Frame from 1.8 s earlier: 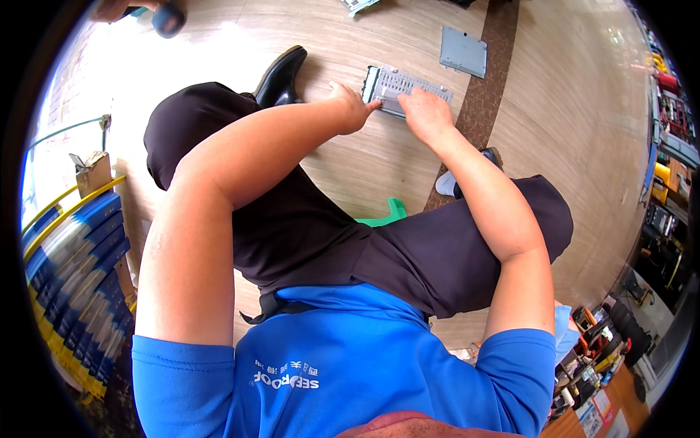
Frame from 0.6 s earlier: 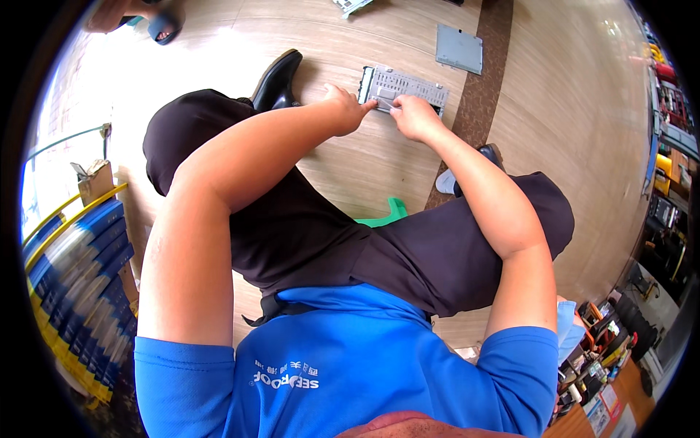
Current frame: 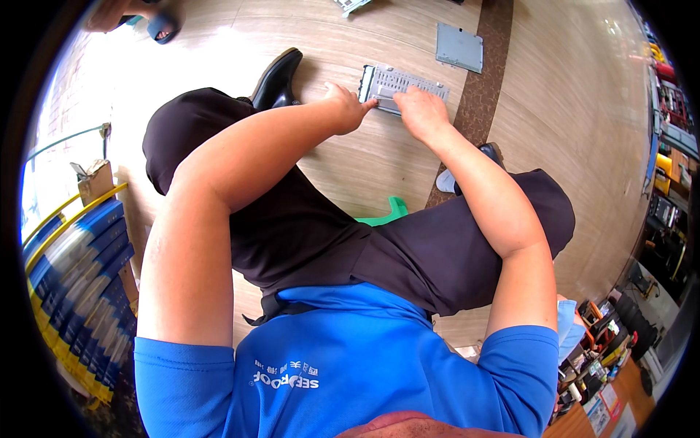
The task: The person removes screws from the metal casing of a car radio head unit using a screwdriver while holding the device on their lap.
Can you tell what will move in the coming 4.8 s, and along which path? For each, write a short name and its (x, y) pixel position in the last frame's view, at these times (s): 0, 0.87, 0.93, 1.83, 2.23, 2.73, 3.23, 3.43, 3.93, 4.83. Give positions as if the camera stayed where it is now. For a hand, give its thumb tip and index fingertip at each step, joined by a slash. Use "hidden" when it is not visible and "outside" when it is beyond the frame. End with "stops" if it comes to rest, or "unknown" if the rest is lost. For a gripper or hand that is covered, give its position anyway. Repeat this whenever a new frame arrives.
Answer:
small screwdriver with dark handle: (388, 100) (386, 98) (386, 98) (392, 101) (389, 99) (387, 97) (383, 100) (383, 101) (392, 110) (392, 160)
right hand: (406, 106)/(403, 107) (402, 102)/(403, 102) (403, 104)/(404, 104) (406, 107)/(403, 103) (406, 104)/(402, 103) (404, 102)/(402, 102) (392, 102)/(398, 101) (391, 106)/(397, 107) (409, 125)/(407, 124) (419, 164)/(410, 163)

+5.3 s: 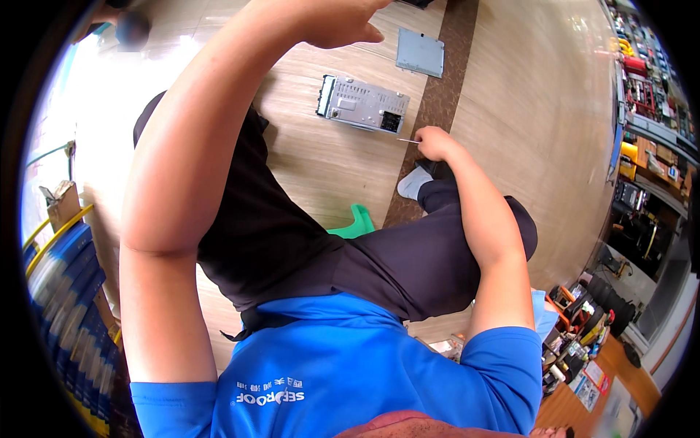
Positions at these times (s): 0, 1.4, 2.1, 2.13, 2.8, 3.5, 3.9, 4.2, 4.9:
small screwdriver with dark handle: (412, 141) (411, 62) (404, 60) (403, 60) (437, 20) (452, 47) (440, 33) (440, 39) (446, 39)
left hand: (373, 35)/outside (349, 110)/(368, 83) (348, 113)/(362, 84) (348, 114)/(362, 85) (380, 42)/(374, 32) (427, 38)/(421, 59) (419, 24)/(421, 45) (414, 26)/(419, 48) (409, 36)/(409, 43)
right hand: (422, 145)/(418, 142) (407, 67)/(410, 67) (401, 66)/(403, 66) (401, 66)/(404, 66) (435, 19)/(428, 18) (429, 46)/(427, 45) (421, 33)/(428, 28) (418, 37)/(426, 31) (422, 36)/(421, 36)

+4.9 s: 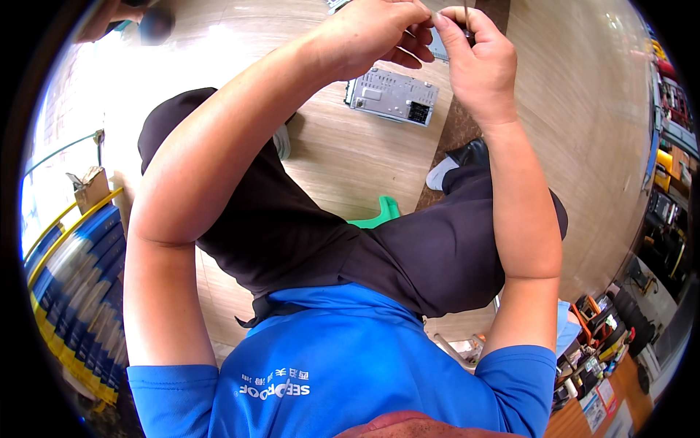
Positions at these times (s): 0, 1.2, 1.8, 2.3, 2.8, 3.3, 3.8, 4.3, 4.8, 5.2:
small screwdriver with dark handle: (467, 24) (463, 23) (461, 22) (464, 26) (373, 89) (369, 94) hidden hidden hidden (372, 87)
left hand: (426, 21)/(427, 30) (426, 13)/(428, 29) (427, 17)/(431, 36) (424, 13)/(420, 26) outside outside outside outside outside outside
right hand: (440, 21)/(440, 22) (438, 20)/(442, 17) (439, 21)/(442, 16) (440, 26)/(446, 22) (374, 100)/(377, 98) (366, 99)/(371, 94) (364, 100)/(370, 95) (363, 98)/(369, 94) (370, 97)/(370, 94) (372, 96)/(381, 90)

